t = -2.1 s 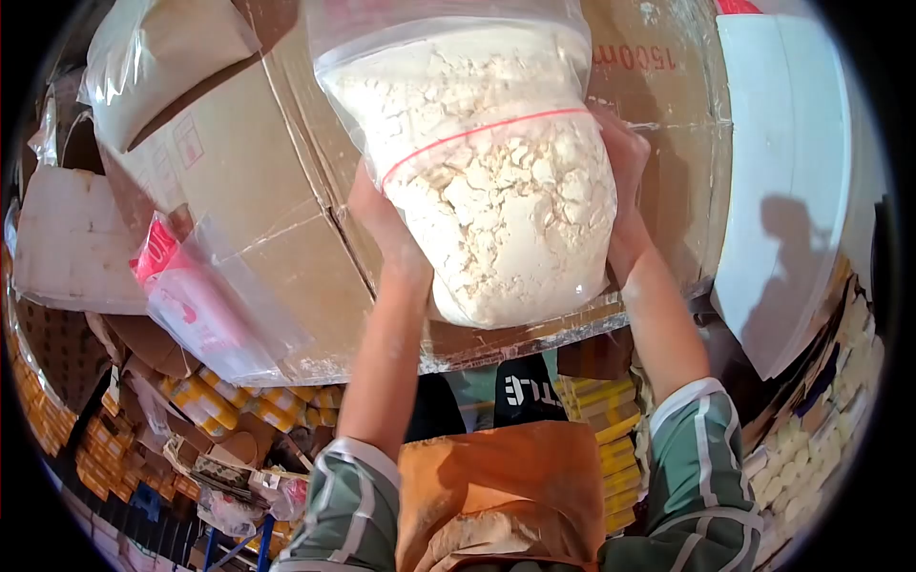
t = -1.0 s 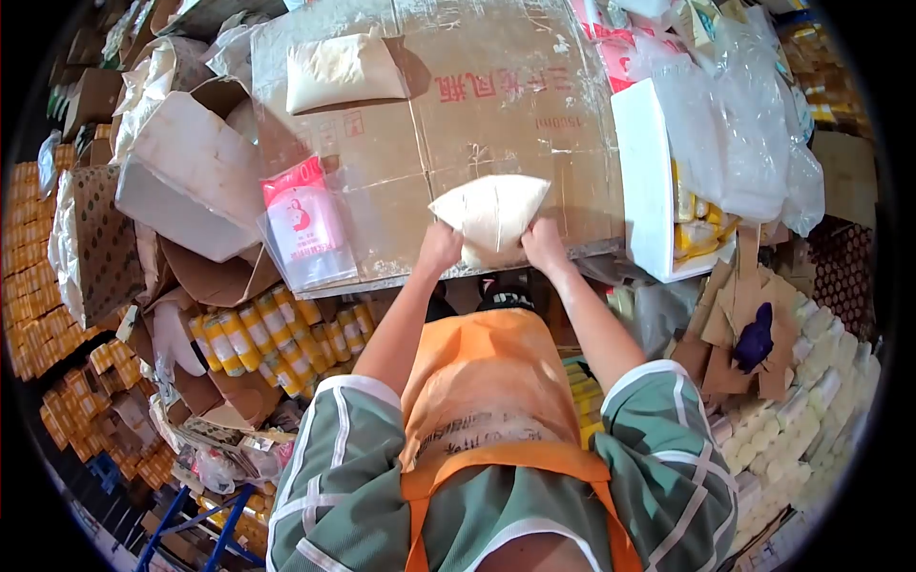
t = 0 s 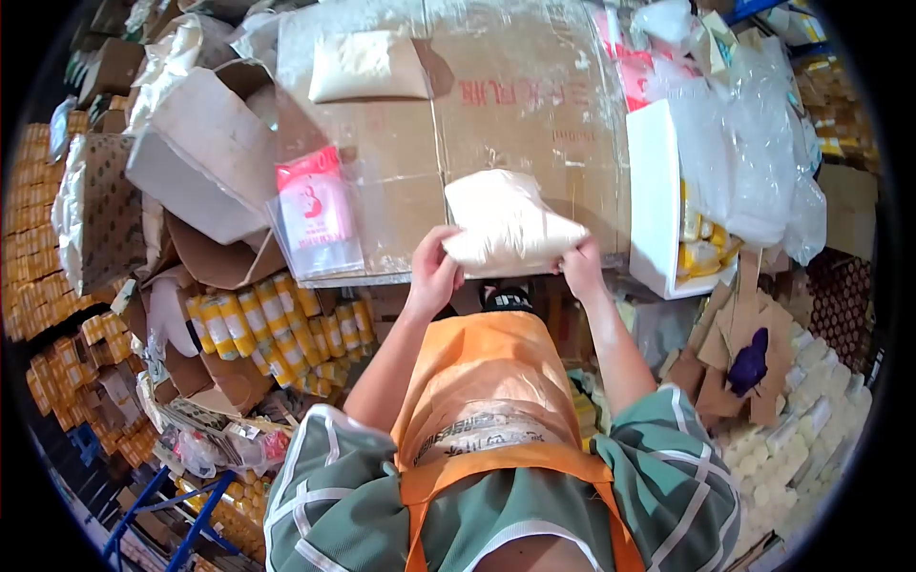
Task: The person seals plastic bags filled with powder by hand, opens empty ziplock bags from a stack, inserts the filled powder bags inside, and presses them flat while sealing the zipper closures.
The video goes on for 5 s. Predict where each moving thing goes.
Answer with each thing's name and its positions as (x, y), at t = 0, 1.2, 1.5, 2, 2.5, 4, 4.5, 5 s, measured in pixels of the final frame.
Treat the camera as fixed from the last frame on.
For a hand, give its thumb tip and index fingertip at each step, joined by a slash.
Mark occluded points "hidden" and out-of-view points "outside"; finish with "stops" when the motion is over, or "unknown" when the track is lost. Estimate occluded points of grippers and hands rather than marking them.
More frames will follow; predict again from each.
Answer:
ziplock bag with powder pouch inside: (508, 226) (491, 225) (495, 228) (489, 228) (483, 240) (488, 244) stops
left hand: (460, 247)/(463, 232) (426, 224)/(422, 214) (470, 222)/(459, 229) (430, 213)/(430, 213) (432, 236)/(439, 232) (450, 267)/(443, 262) (441, 263)/(434, 259) (443, 271)/(435, 266)
right hand: (556, 239)/(542, 218) (545, 225)/(547, 225) (525, 229)/(534, 224) (550, 214)/(552, 217) (550, 252)/(547, 251) (554, 257)/(555, 257) (549, 255)/(550, 257) (541, 247)/(546, 250)

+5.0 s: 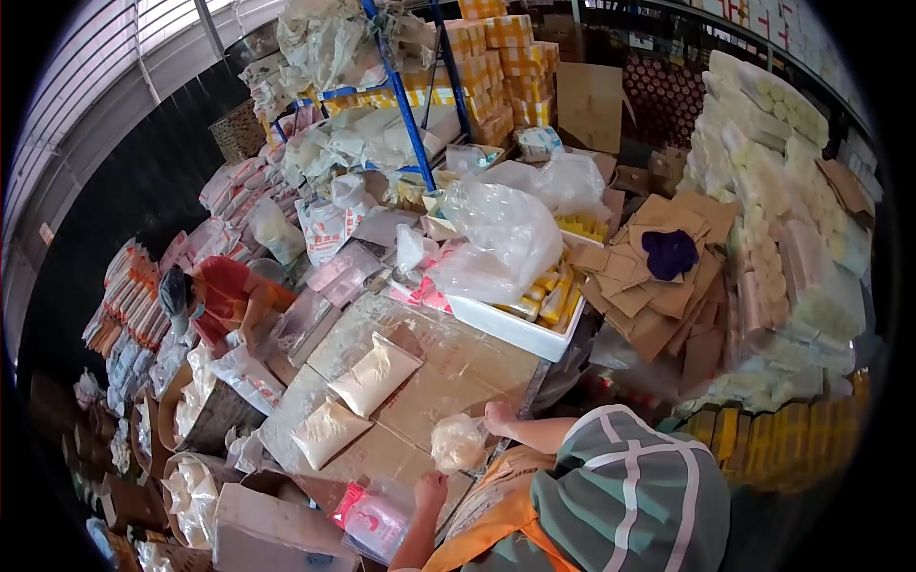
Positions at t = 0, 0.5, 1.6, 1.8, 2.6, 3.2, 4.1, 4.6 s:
ziplock bag with powder pouch inside: (458, 443) (459, 443) (453, 445) (454, 445) (440, 435) (440, 420) (440, 423) (445, 434)
left hand: (447, 475)/(443, 478) (448, 475)/(444, 479) (448, 483)/(448, 481) (453, 480)/(454, 482) (414, 466)/(417, 465) (443, 436)/(437, 428) (439, 423)/(432, 427) (435, 425)/(435, 433)
right hand: (484, 417)/(488, 415) (483, 421)/(485, 423) (488, 418)/(492, 415) (493, 416)/(496, 414) (456, 395)/(462, 391) (459, 413)/(436, 406) (445, 407)/(447, 406) (454, 416)/(453, 417)

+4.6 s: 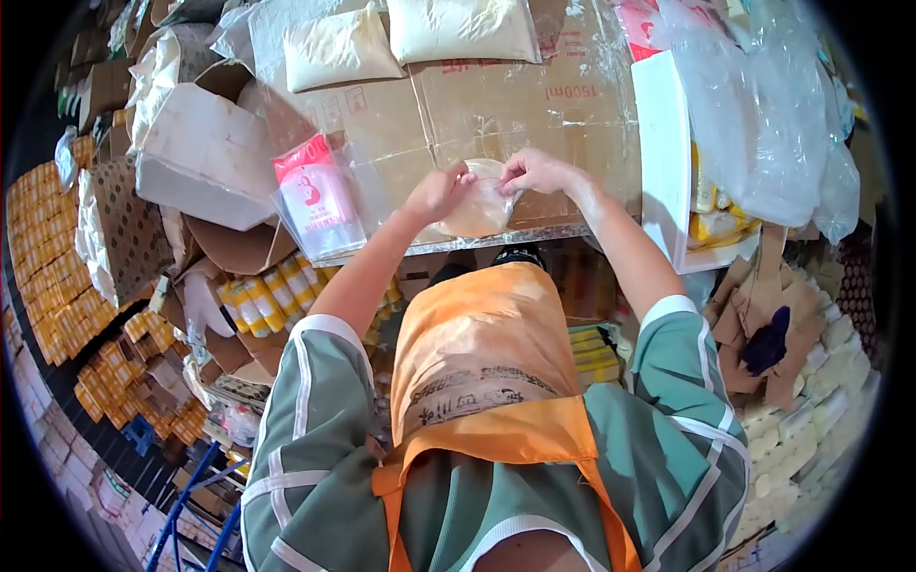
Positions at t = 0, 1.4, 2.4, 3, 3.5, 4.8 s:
ziplock bag with powder pouch inside: (475, 202) (467, 200) (468, 204) (467, 205) (464, 209) (458, 187)
left hand: (476, 181)/(465, 185) (488, 190)/(481, 183) (501, 187)/(497, 188) (484, 187)/(481, 192) (489, 191)/(485, 192) (457, 225)/(456, 194)
right hand: (508, 192)/(505, 191) (511, 193)/(508, 180) (517, 182)/(523, 187) (508, 183)/(512, 187) (492, 186)/(495, 189) (507, 171)/(512, 172)

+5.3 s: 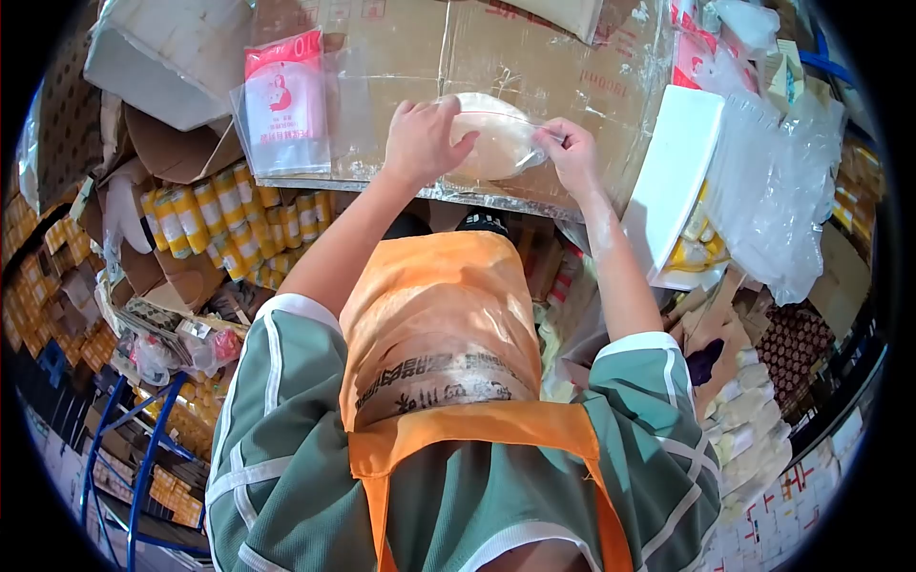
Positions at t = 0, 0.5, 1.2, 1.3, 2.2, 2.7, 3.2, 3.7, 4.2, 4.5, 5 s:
ziplock bag with powder pouch inside: (487, 137) (489, 137) (486, 138) (479, 137) (470, 136) (468, 136) (469, 135) (463, 131) (474, 98) (471, 55) (499, 89)
left hand: (468, 135)/(450, 117) (509, 129)/(512, 103) (505, 119)/(503, 115) (499, 111)/(498, 106) (484, 118)/(481, 120) (489, 120)/(484, 118) (496, 123)/(492, 122) (379, 112)/(375, 109) (470, 144)/(491, 110) (471, 63)/(450, 34) (478, 105)/(456, 107)
right hand: (534, 136)/(536, 135) (528, 127)/(526, 126) (526, 119)/(521, 121) (522, 111)/(513, 114) (503, 118)/(502, 115) (497, 119)/(498, 118) (503, 123)/(508, 127) (514, 130)/(525, 137) (547, 50)/(547, 51) (479, 70)/(485, 40) (527, 107)/(543, 97)

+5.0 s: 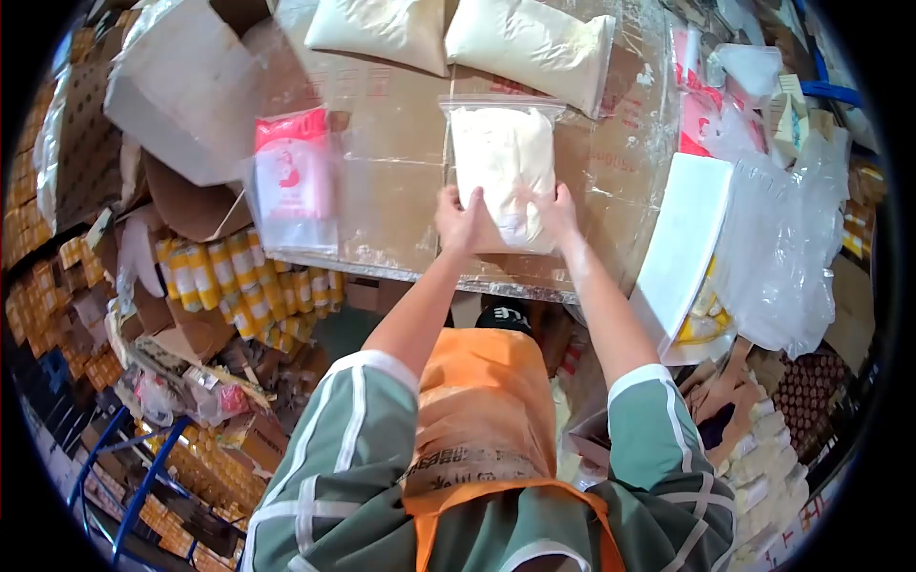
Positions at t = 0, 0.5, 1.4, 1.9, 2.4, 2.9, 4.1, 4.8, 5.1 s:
ziplock bag with powder pouch inside: (502, 174) (529, 237) hidden hidden hidden hidden hidden hidden hidden
empty clear ziplock bag: hidden hidden hidden (291, 198) (298, 201) (296, 263) (270, 395) (267, 439) (305, 460)
left hand: (481, 193)/(460, 193) (506, 240)/(541, 246) (55, 104)/(64, 89) (305, 218)/(287, 204) (285, 224)/(253, 226) (341, 295)/(336, 264) (266, 392)/(275, 383) (296, 454)/(295, 445) (348, 467)/(344, 459)
right hand: (531, 193)/(548, 179) (546, 287)/(540, 244) (130, 42)/(134, 27) (455, 309)/(449, 304) (502, 345)/(499, 340) (467, 350)/(467, 341) (289, 418)/(302, 413) (282, 463)/(286, 454) (341, 491)/(339, 471)

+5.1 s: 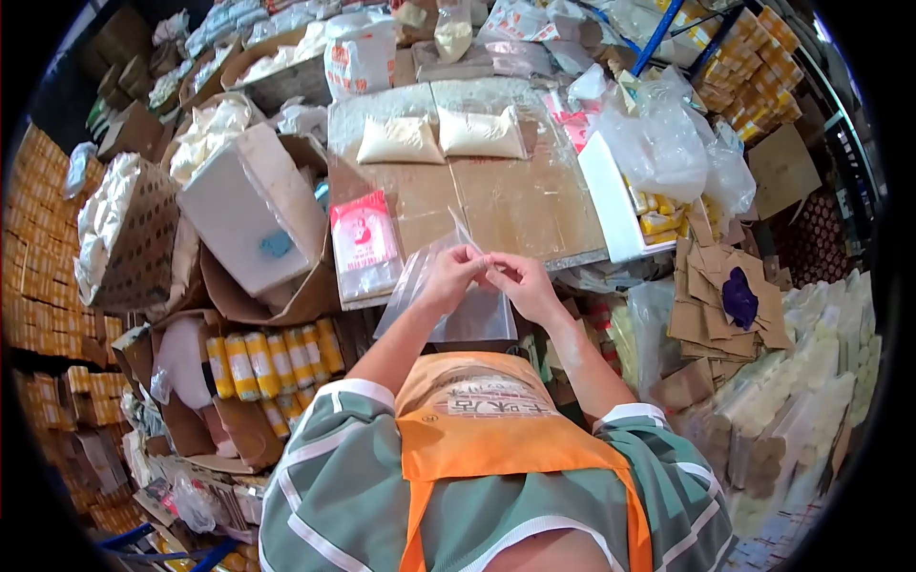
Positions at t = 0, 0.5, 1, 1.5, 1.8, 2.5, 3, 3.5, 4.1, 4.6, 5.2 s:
empty clear ziplock bag: (452, 289) (573, 284) (629, 295) (625, 287) (588, 265) (494, 241) (481, 240) (550, 250) (600, 326) (625, 329) (582, 298)
left hand: (488, 257)/(483, 265) (590, 258)/(583, 265) (639, 271)/(629, 275) (633, 252)/(627, 268) (593, 242)/(587, 235) (494, 236)/(492, 228) (519, 254)/(521, 249) (567, 262)/(576, 267) (631, 315)/(628, 318) (627, 322)/(622, 326) (584, 296)/(584, 302)
right hand: (490, 272)/(484, 256) (595, 274)/(586, 265) (646, 287)/(640, 272) (642, 272)/(632, 261) (591, 254)/(597, 262) (507, 229)/(502, 227) (530, 253)/(525, 253) (577, 271)/(582, 268) (636, 332)/(639, 313) (635, 334)/(629, 326) (595, 300)/(593, 301)

